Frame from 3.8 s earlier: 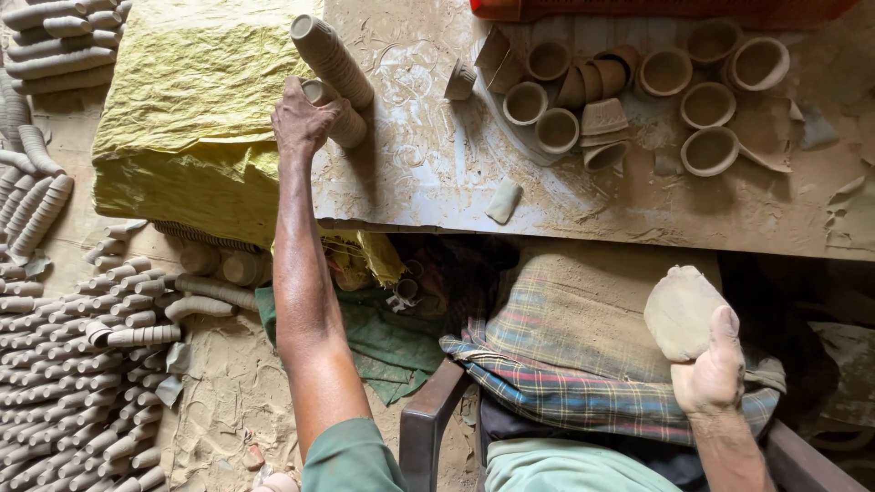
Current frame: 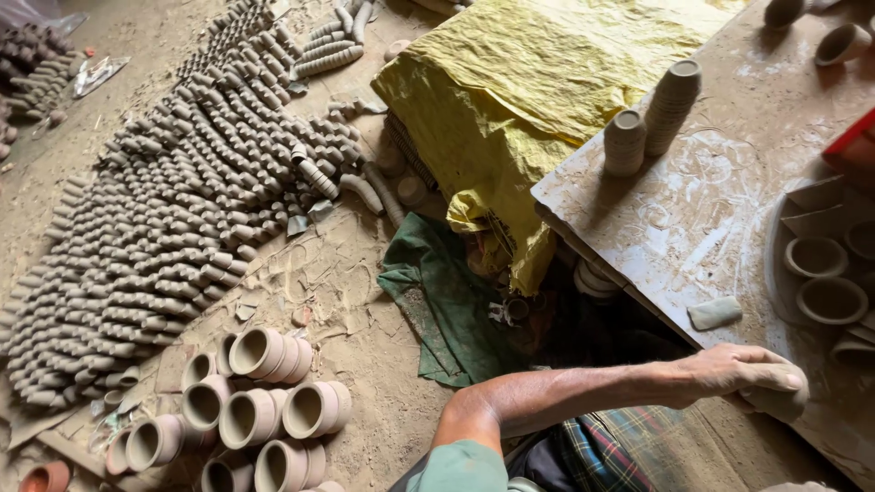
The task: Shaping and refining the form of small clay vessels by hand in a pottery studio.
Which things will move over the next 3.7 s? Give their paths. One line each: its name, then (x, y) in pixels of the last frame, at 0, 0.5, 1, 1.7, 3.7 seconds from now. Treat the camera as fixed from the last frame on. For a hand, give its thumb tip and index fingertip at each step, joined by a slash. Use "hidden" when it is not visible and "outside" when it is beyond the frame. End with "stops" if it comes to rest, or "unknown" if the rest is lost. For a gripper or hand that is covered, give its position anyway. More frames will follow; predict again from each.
small ribbed clay cup: (777, 396) (753, 404) (742, 384) (757, 404) outside
left hand: (790, 375)/(792, 377) (767, 387)/(766, 385) (758, 377)/(763, 363) (769, 413)/(770, 388) (839, 483)/outside

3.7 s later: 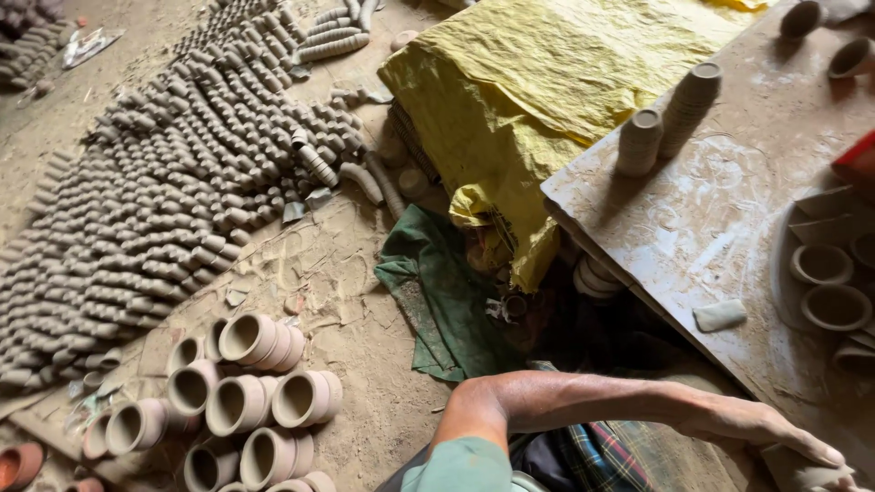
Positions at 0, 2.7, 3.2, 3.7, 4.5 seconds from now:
small ribbed clay cup: (804, 469) hidden hidden (748, 381) (740, 412)
clay-coated smoothing cloth: hidden hidden hidden (728, 451) (758, 438)

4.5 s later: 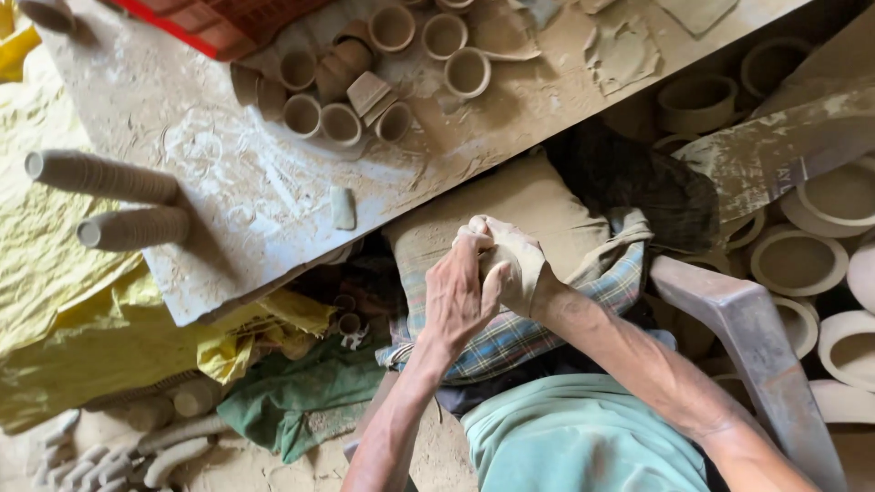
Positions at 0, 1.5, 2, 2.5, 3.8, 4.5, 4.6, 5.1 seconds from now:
small ribbed clay cup: (492, 267) hidden hidden (503, 213) hidden hidden hidden hidden
clay-coated smoothing cloth: (517, 262) hidden hidden hidden (502, 313) (478, 309) (491, 302) (524, 274)
left hand: (505, 265)/(489, 244) (533, 225)/(523, 195) (527, 238)/(521, 222) (480, 198)/(510, 211) (499, 264)/(509, 266) (479, 249)/(491, 247) (498, 257)/(507, 251) (515, 289)/(503, 267)

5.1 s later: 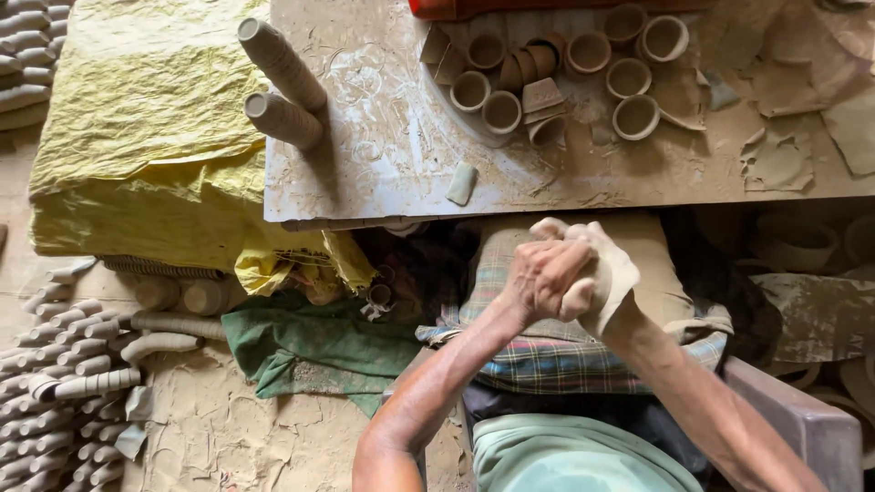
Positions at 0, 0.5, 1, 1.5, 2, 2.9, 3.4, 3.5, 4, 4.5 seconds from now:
small ribbed clay cup: hidden hidden hidden hidden hidden (507, 189) (577, 252) (575, 252) (560, 250) (545, 248)
clay-coated smoothing cloth: (611, 280) (608, 290) (610, 288) (615, 255) (610, 267) (616, 279) (616, 255) (612, 259) (624, 269) (624, 265)
left hand: (596, 291)/(586, 270) (589, 257)/(587, 271) (586, 269)/(586, 266) (588, 245)/(571, 247) (592, 258)/(572, 249) (597, 284)/(591, 264) (588, 243)/(581, 251) (592, 255)/(579, 244) (538, 213)/(568, 246) (521, 221)/(552, 233)
right hand: (577, 245)/(558, 249) (619, 263)/(588, 260) (605, 234)/(577, 244) (626, 210)/(607, 227) (564, 244)/(556, 249) (578, 242)/(558, 246) (606, 219)/(590, 217) (616, 207)/(576, 219) (629, 210)/(617, 229) (638, 212)/(615, 223)

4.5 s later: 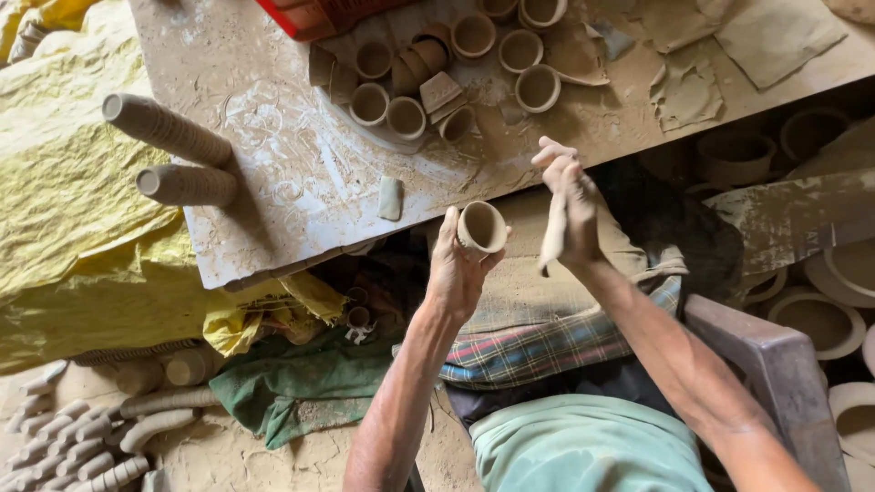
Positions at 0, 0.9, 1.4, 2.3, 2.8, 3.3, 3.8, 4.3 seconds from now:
small ribbed clay cup: (480, 228) (511, 237) (516, 229) (526, 230) (529, 234) (543, 232) (547, 239) (555, 243)
clay-coated smoothing cloth: (554, 230) (552, 222) (538, 220) (545, 221) (549, 237) (562, 232) (563, 227) (566, 246)
left hand: (448, 209)/(486, 211) (511, 229)/(501, 211) (524, 241)/(507, 206) (537, 248)/(514, 203) (542, 255)/(513, 204) (542, 258)/(526, 211) (548, 267)/(535, 222) (551, 259)/(547, 230)
right hand: (551, 175)/(537, 189) (569, 216)/(519, 190) (547, 224)/(521, 192) (555, 210)/(525, 180) (548, 208)/(513, 191) (558, 235)/(539, 191) (566, 249)/(540, 203) (570, 255)/(551, 203)

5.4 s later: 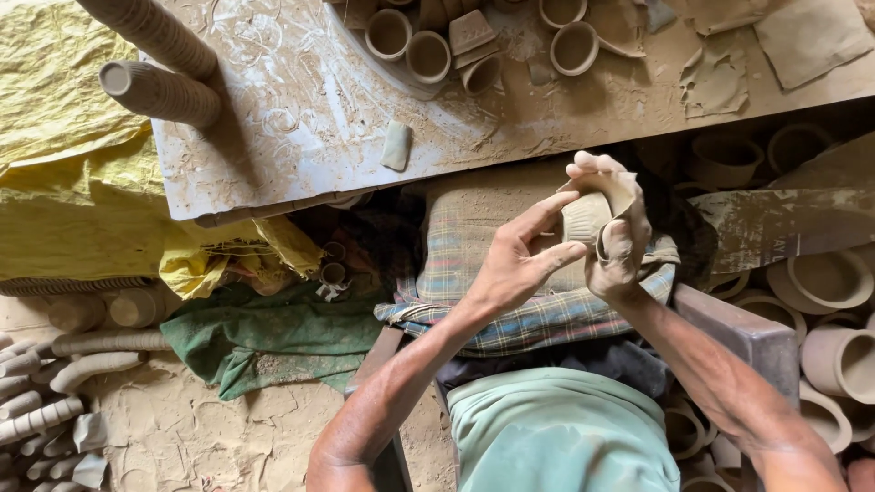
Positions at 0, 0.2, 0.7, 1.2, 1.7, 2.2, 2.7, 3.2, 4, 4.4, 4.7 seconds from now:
left hand: (582, 253)/(575, 195) (570, 240)/(567, 207) (576, 245)/(563, 191) (582, 253)/(562, 201) (572, 243)/(566, 195) (564, 252)/(575, 203) (582, 237)/(579, 218) (580, 258)/(576, 201) (574, 257)/(577, 202) (581, 244)/(571, 207) (576, 263)/(574, 207)
right hand: (619, 228)/(598, 167) (607, 233)/(587, 171) (624, 204)/(587, 156) (607, 225)/(587, 167) (622, 216)/(610, 153) (623, 218)/(589, 166) (615, 240)/(596, 177) (625, 233)/(591, 181) (624, 213)/(591, 161) (615, 246)/(606, 179) (621, 224)/(592, 172)

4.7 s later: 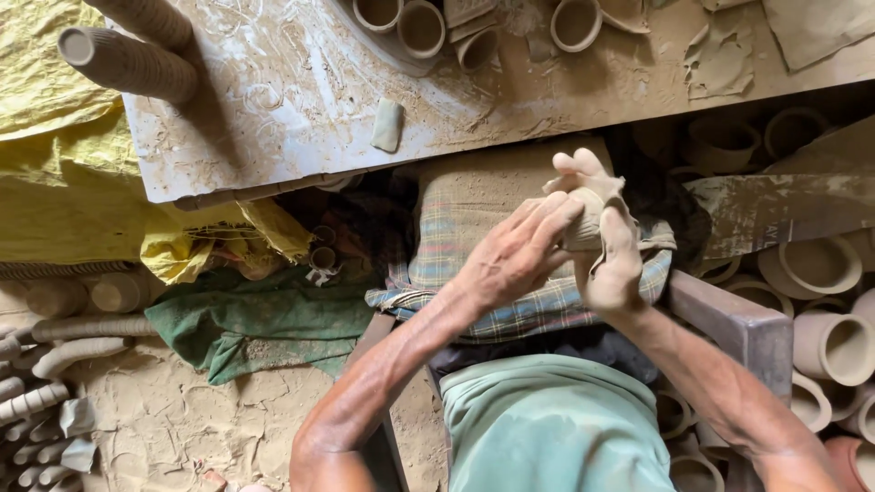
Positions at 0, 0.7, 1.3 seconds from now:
small ribbed clay cup: (584, 219) (525, 183) (532, 195)
clay-coated smoothing cloth: (603, 195) (585, 187) (569, 196)
left hand: (573, 253)/(572, 195) (538, 210)/(516, 145) (514, 199)/(520, 199)
right hand: (621, 213)/(591, 158) (592, 207)/(566, 177) (587, 205)/(562, 172)

